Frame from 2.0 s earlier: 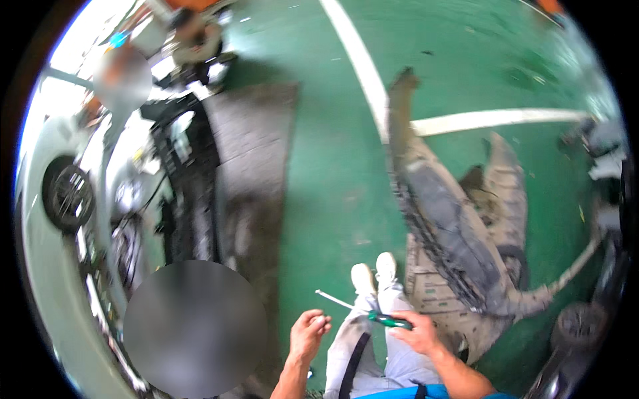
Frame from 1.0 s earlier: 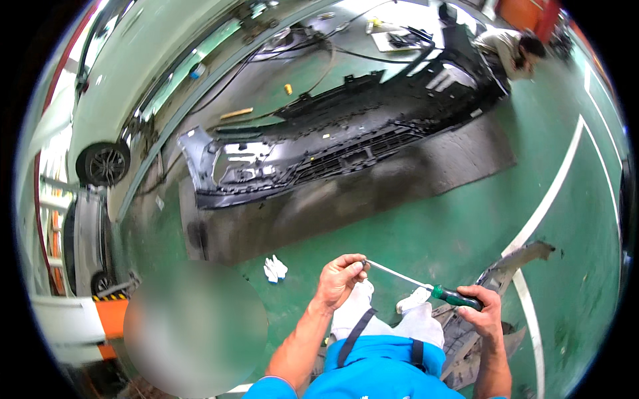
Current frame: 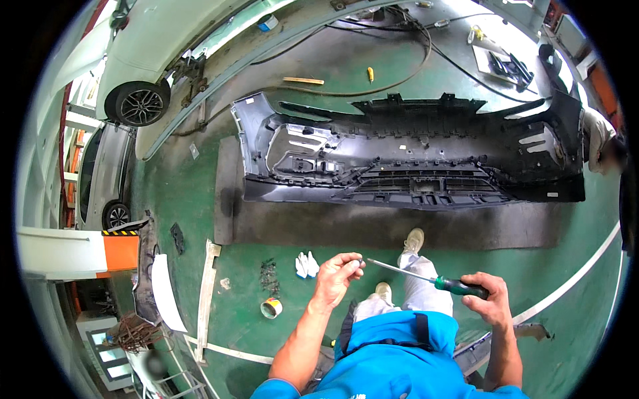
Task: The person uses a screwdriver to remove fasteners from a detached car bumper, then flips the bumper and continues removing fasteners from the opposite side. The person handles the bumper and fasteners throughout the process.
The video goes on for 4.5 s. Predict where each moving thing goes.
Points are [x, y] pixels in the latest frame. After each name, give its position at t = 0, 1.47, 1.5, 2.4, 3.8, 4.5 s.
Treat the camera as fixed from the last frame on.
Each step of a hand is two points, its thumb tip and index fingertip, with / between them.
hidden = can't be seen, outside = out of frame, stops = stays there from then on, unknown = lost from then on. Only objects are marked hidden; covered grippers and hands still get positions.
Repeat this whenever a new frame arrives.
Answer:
green-handled screwdriver: [434, 281] [384, 191] [376, 187] [351, 180] [360, 179] [357, 177]
small metal screw: [361, 263] [335, 197] [330, 195] [350, 188] hidden hidden
left hand: [354, 264]/[359, 256] [327, 196]/[333, 195] [325, 193]/[330, 192] [349, 187]/[349, 190] [362, 187]/[364, 190] [363, 183]/[368, 187]
right hand: [462, 303]/[464, 281] [416, 204]/[414, 185] [407, 200]/[406, 181] [350, 191]/[356, 181] [358, 182]/[364, 182] [357, 179]/[361, 180]

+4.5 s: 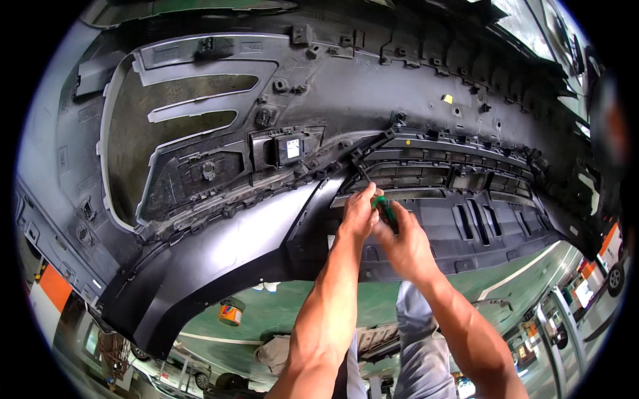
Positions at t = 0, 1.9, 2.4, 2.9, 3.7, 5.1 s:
left hand: [372, 181]/[381, 192] [357, 258]/[359, 255] [359, 258]/[360, 256] [357, 258]/[357, 256] [358, 260]/[350, 255] [355, 258]/[350, 255]
right hand: [384, 219]/[386, 210] [392, 204]/[391, 198] [383, 213]/[389, 199] [387, 219]/[382, 198] [384, 192]/[384, 196] [381, 199]/[381, 200]

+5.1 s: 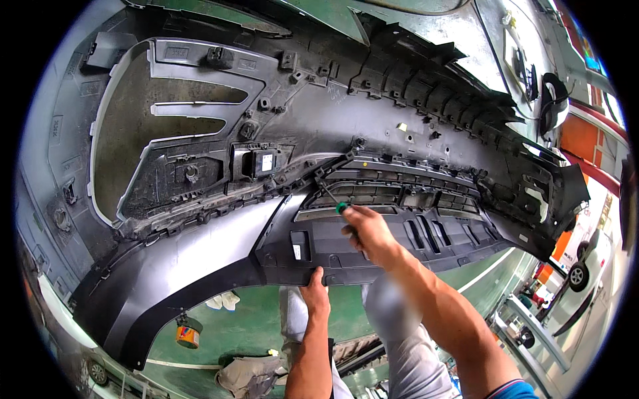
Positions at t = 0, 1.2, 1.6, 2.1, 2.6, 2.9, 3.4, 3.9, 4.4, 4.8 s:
green-handled screwdriver: [340, 206] [342, 204] [341, 202] [339, 205] [358, 230] [405, 285] [454, 240] [426, 208] [423, 202] [454, 253]
left hand: [318, 266]/[312, 264] [318, 266]/[312, 265] [317, 267]/[311, 266] [320, 267]/[318, 266] [313, 273]/[314, 283] [339, 314]/[338, 310] [417, 298]/[416, 299] [425, 299]/[422, 302] [429, 286]/[422, 290] [435, 305]/[437, 300]
right hand: [346, 209]/[344, 211] [347, 208]/[349, 204] [344, 206]/[347, 204] [338, 217]/[349, 199] [368, 253]/[369, 236] [420, 309]/[409, 290] [456, 262]/[457, 247] [428, 229]/[433, 213] [425, 222]/[428, 207] [463, 280]/[460, 262]

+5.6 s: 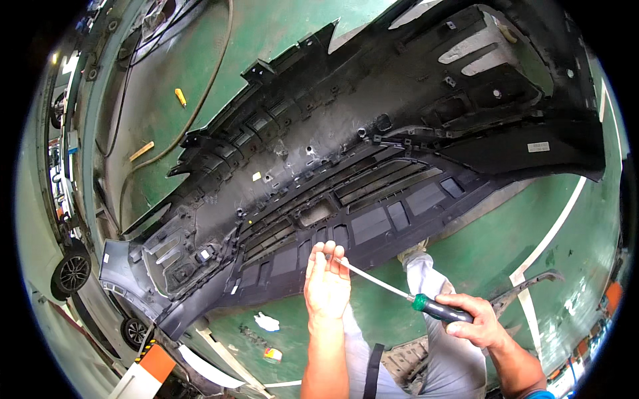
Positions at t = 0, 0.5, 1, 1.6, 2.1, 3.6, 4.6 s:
green-handled screwdriver: [414, 300] [435, 251] [398, 257] [373, 287] [372, 280] [400, 299] [426, 181]
small metal screw: hidden [372, 285] [379, 279] hidden hidden [329, 252] [410, 163]
left hand: [316, 257]/[318, 245] [359, 287]/[363, 279] [364, 282]/[372, 273] [358, 299]/[364, 296] [352, 327]/[345, 304] [320, 248]/[323, 242] [411, 162]/[408, 161]
right hand: [446, 333]/[441, 299] [394, 299]/[406, 284] [378, 290]/[388, 275] [383, 308]/[386, 293] [363, 314]/[370, 307] [425, 330]/[424, 297] [430, 211]/[434, 186]

